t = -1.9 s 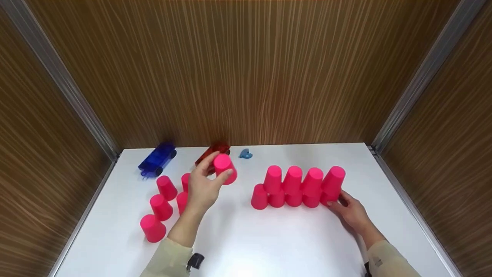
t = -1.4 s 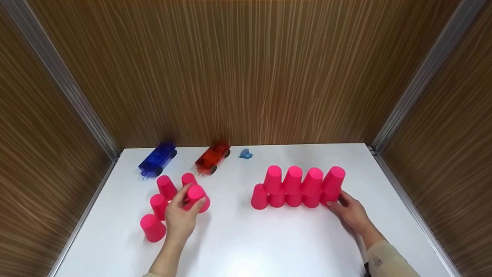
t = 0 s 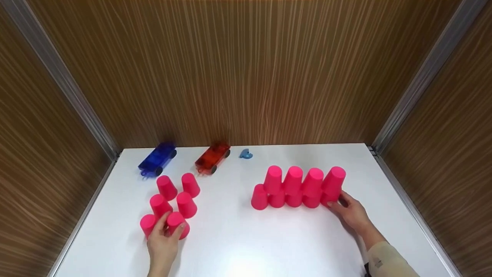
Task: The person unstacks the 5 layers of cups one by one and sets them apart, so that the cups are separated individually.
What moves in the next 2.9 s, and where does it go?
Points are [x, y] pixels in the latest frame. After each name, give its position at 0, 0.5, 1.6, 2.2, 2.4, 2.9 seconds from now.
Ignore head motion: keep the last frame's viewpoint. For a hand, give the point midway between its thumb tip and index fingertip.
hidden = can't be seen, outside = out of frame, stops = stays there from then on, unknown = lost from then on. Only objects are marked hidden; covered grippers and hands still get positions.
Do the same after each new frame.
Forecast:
pink plastic cup: [273, 179] [273, 179] [273, 179] [274, 178] [274, 179] [256, 174]
left hand: [179, 214] [178, 213] [257, 165] [279, 167] [281, 167] [263, 161]

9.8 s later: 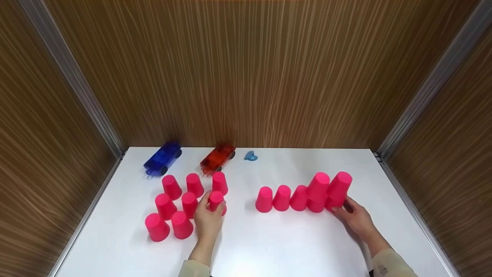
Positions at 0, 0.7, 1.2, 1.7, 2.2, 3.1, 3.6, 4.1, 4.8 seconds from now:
pink plastic cup: [318, 185] [318, 185] [318, 185] [318, 185] [318, 185] [318, 185] [318, 185] [320, 187] [283, 192]
left hand: [222, 194] [222, 193] [222, 190] [224, 181] [243, 168] [307, 168] [326, 175] [327, 177] [291, 182]

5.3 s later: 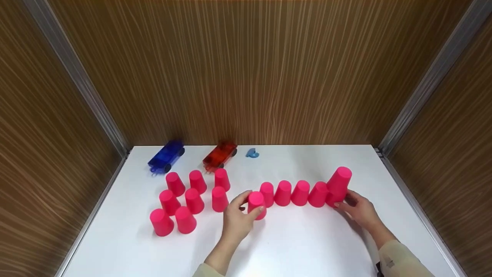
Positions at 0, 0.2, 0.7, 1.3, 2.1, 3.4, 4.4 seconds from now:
pink plastic cup: [257, 205] [253, 209] [239, 221] [218, 224] [215, 218] [215, 212] [215, 212]
left hand: [262, 195] [258, 199] [243, 211] [220, 214] [217, 209] [259, 184] [341, 168]

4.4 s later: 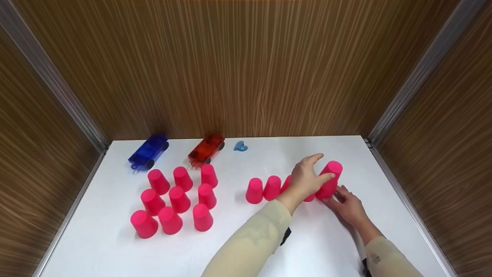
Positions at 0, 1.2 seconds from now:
pink plastic cup: [331, 175] [281, 151]
left hand: [332, 163] [288, 141]

